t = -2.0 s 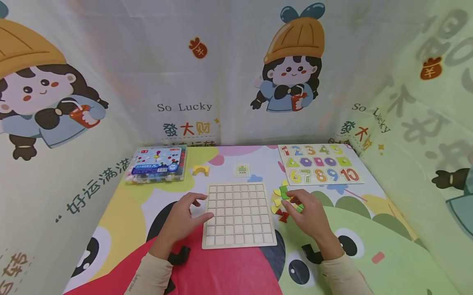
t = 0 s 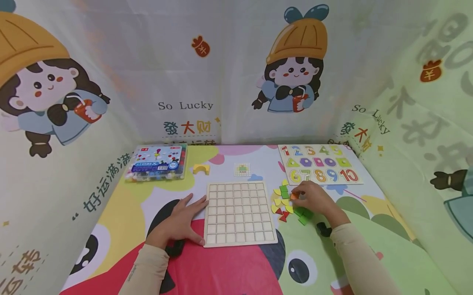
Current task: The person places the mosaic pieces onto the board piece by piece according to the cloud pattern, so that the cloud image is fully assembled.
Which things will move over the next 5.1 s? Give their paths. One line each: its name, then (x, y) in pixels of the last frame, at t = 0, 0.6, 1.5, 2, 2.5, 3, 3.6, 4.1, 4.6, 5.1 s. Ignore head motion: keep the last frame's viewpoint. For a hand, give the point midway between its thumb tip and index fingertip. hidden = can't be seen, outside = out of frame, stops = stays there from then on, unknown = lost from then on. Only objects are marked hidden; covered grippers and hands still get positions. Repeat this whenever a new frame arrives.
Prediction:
orange square mosaic tile: (293, 197) (254, 193) (238, 192) stops
right hand: (292, 200) (253, 196) (234, 196) (234, 196) (237, 196) (235, 196) (248, 196) (282, 198) (293, 203) (292, 186)

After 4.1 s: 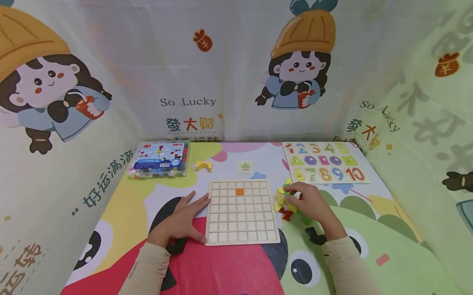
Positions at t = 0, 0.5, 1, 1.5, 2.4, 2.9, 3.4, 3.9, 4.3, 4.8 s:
yellow quarter-circle mosaic tile: (288, 181) (288, 181) (288, 181) (288, 182) (287, 181) (282, 181) (272, 186) (257, 187) (249, 190) (248, 191)
right hand: (285, 196) (297, 202) (296, 184) (287, 185) (287, 182) (280, 186) (265, 187) (252, 191) (244, 194) (243, 195)

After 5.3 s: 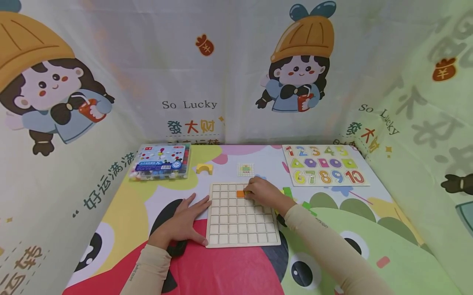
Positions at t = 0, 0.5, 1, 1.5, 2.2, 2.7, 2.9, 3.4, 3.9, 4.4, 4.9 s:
yellow quarter-circle mosaic tile: (293, 210) (293, 210) (293, 210) (293, 210) (293, 210) (294, 209) (294, 207) (294, 206) (291, 202) (280, 199) (270, 197)
right hand: (243, 198) (244, 197) (256, 196) (287, 200) (295, 214) (295, 212) (296, 211) (296, 211) (294, 204) (281, 200) (271, 199)

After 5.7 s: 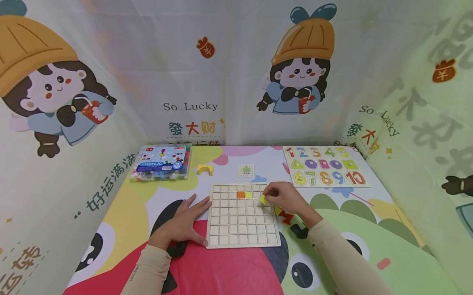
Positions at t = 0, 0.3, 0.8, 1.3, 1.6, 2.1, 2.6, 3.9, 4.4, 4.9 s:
right hand: (264, 199) (260, 199) (256, 200) (255, 202) (255, 203) (254, 203) (280, 198) (289, 208) stops

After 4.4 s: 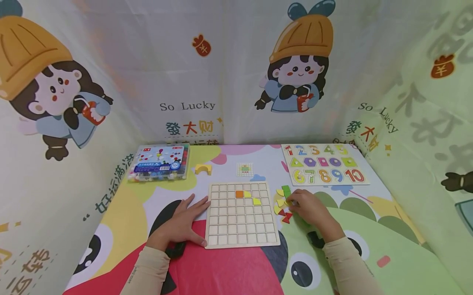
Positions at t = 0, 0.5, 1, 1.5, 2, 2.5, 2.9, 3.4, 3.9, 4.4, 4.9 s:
yellow quarter-circle mosaic tile: (288, 203) (289, 204) (286, 201) (285, 200) (281, 198) (277, 199) (277, 199) (276, 199) (274, 199) (272, 201) (268, 202)
right hand: (289, 208) (289, 208) (289, 206) (289, 198) (284, 198) (278, 201) (279, 202) (275, 202) (275, 203) (273, 203) (269, 206)

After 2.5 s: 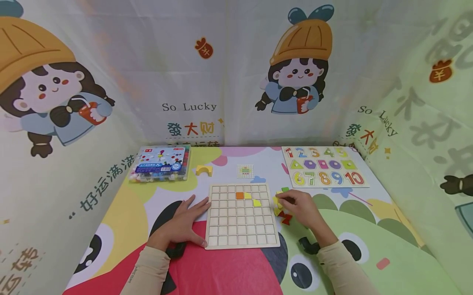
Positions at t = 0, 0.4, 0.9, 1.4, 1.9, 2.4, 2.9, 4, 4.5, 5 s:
yellow quarter-circle mosaic tile: (277, 200) (277, 200) (276, 201) (274, 201) (272, 202) (268, 203) (268, 206) (259, 211) stops
right hand: (278, 202) (279, 204) (275, 203) (275, 204) (273, 205) (269, 207) (268, 207) (259, 213) stops

